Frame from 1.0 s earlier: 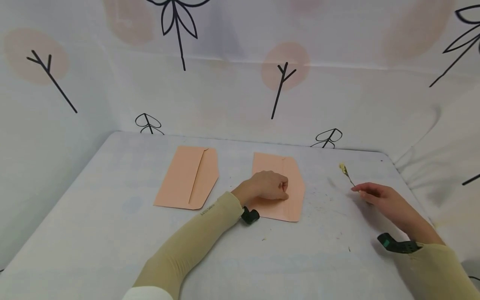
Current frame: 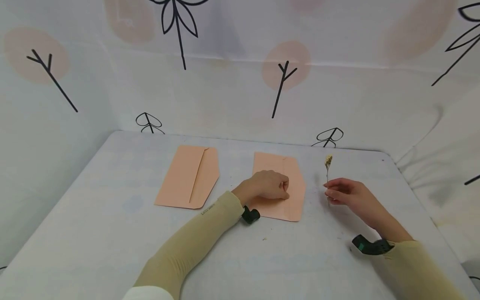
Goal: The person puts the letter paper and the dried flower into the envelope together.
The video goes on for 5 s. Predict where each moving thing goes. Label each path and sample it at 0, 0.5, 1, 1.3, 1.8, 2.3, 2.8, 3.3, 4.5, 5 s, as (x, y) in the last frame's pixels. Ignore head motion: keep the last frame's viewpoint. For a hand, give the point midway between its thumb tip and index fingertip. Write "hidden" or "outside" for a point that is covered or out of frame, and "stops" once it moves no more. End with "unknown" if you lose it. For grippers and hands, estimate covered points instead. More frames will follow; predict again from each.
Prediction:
dried yellow flower: (327, 179) (313, 178) (300, 180) (297, 183) (293, 183) (289, 184) (288, 184) (288, 182) hidden hidden
right hand: (332, 190) (318, 189) (305, 189) (303, 190) (300, 189) (295, 189) (295, 188) (295, 188) (292, 192) (291, 192)

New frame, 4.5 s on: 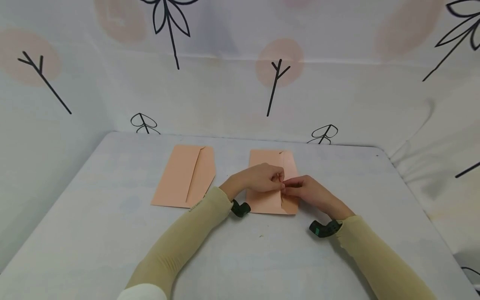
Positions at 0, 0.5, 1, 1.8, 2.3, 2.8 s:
left hand: (288, 186) (288, 185) (287, 186) (285, 190) (285, 192) (284, 194)

